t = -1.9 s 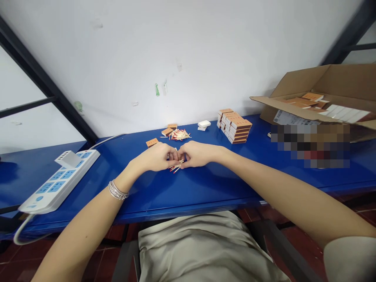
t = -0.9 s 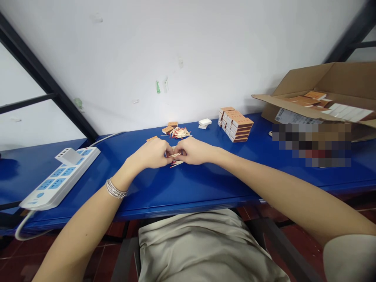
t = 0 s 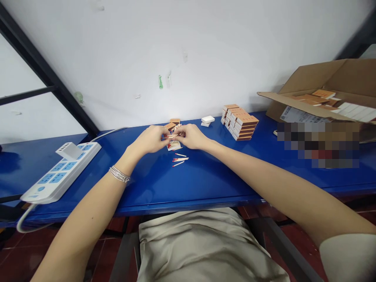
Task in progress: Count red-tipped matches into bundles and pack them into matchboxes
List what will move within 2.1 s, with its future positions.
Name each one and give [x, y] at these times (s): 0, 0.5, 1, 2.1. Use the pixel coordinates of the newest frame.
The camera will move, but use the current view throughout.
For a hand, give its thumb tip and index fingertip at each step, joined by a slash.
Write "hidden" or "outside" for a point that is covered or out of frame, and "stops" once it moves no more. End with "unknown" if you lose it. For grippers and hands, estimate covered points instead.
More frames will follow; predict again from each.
left hand: [173, 139]/[168, 143] [172, 143]/[170, 145] [166, 152]/[163, 144] [170, 148]/[169, 147]
right hand: [172, 139]/[172, 139] [171, 142]/[171, 142] [179, 143]/[177, 141] [178, 143]/[174, 141]

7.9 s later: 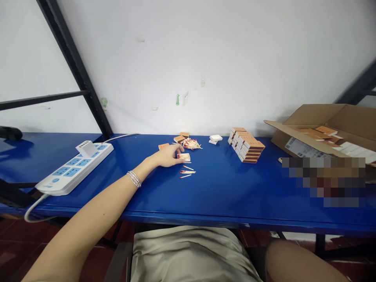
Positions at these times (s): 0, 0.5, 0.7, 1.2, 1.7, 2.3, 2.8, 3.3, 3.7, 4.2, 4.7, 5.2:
white matchbox tray: [184, 157] [185, 158] [184, 158] [186, 156] [186, 156] [185, 156] [185, 158] [192, 164] stops
bundle of red-tipped matches: [187, 172] [187, 172] [187, 172] [187, 172] [187, 167] [188, 165] [190, 160] [190, 162] stops
left hand: [186, 162]/[184, 153] [186, 162]/[183, 153] [186, 161]/[184, 152] [188, 178]/[187, 164] [189, 170]/[186, 167] [183, 156]/[183, 153] [182, 163]/[183, 157] [188, 169]/[191, 160] [188, 169]/[191, 161] [191, 169]/[185, 162] [190, 167]/[188, 166] [186, 165]/[189, 166]

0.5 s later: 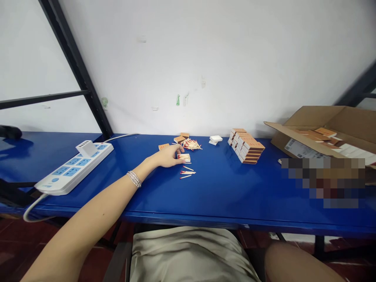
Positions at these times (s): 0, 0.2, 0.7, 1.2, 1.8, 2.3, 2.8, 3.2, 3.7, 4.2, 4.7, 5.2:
white matchbox tray: [184, 158] [184, 158] [186, 157] [186, 157] [184, 156] [185, 158] [191, 165] stops
bundle of red-tipped matches: [187, 172] [187, 172] [187, 172] [187, 168] [187, 165] [190, 160] [190, 162] [191, 163] [192, 163] [192, 163] [192, 163] hidden
left hand: [185, 162]/[183, 153] [186, 162]/[184, 153] [188, 178]/[187, 164] [189, 171]/[185, 167] [183, 156]/[183, 153] [182, 164]/[183, 158] [188, 170]/[190, 160] [188, 170]/[191, 161] [191, 169]/[185, 163] [190, 167]/[188, 166] [186, 165]/[188, 167] [187, 159]/[186, 161]

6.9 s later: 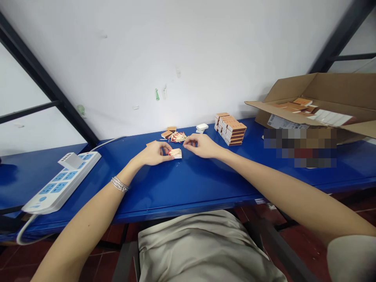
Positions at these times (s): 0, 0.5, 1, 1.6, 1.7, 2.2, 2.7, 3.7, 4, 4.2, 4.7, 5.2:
white matchbox tray: [175, 154] [175, 155] [181, 156] [184, 149] [184, 148] [184, 149] [185, 149] [184, 149] [184, 148] [184, 148] [183, 148] [182, 146]
orange matchbox sleeve: [149, 144] [149, 144] [149, 144] [149, 144] [149, 144] [149, 144] [149, 144] [153, 145] [154, 146] [155, 146] [161, 148] [168, 148]
left hand: [176, 159]/[172, 154] [176, 159]/[174, 153] [181, 160]/[180, 149] [175, 157]/[173, 145] [175, 157]/[173, 145] [174, 156]/[172, 145] [174, 156]/[172, 146] [157, 150]/[154, 140] [155, 149]/[155, 141] [156, 150]/[157, 140] [161, 151]/[164, 140] [169, 154]/[170, 141]
right hand: [185, 146]/[183, 148] [183, 152]/[181, 150] [182, 156]/[180, 150] [189, 154]/[182, 146] [189, 154]/[182, 146] [188, 152]/[183, 145] [184, 151]/[184, 148] [183, 150]/[181, 148] [184, 150]/[182, 148] [184, 150]/[182, 147] [185, 153]/[181, 144] [185, 151]/[180, 141]

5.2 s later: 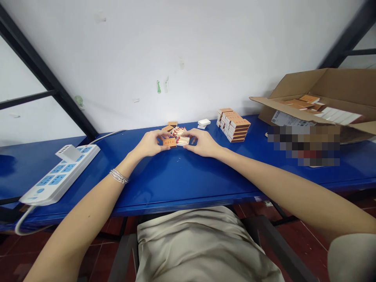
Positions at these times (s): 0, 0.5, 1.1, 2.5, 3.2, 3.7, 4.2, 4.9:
white matchbox tray: [183, 141] [183, 143] [182, 147] [180, 148] [181, 149] [182, 150] stops
orange matchbox sleeve: [169, 142] [170, 143] [171, 147] [171, 148] [172, 148] [173, 149] stops
left hand: [170, 149]/[171, 136] [170, 149]/[171, 136] [173, 152]/[173, 141] [174, 153]/[174, 142] [175, 153]/[176, 142] [177, 153]/[177, 142] stops
right hand: [185, 146]/[180, 136] [184, 149]/[179, 137] [182, 149]/[179, 147] [189, 151]/[181, 150] stops

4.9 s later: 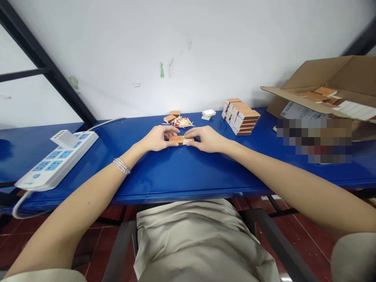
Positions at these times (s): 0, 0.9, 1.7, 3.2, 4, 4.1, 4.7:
orange matchbox sleeve: [176, 140] [180, 139] [181, 135] [182, 136] [184, 133] [184, 137] [183, 136]
left hand: [180, 146]/[180, 133] [177, 150]/[179, 127] [182, 143]/[182, 126] [182, 146]/[182, 126] [179, 143]/[178, 129] stops
right hand: [187, 143]/[182, 142] [187, 145]/[180, 128] [186, 142]/[179, 122] [186, 143]/[179, 122] [191, 137]/[185, 125] stops

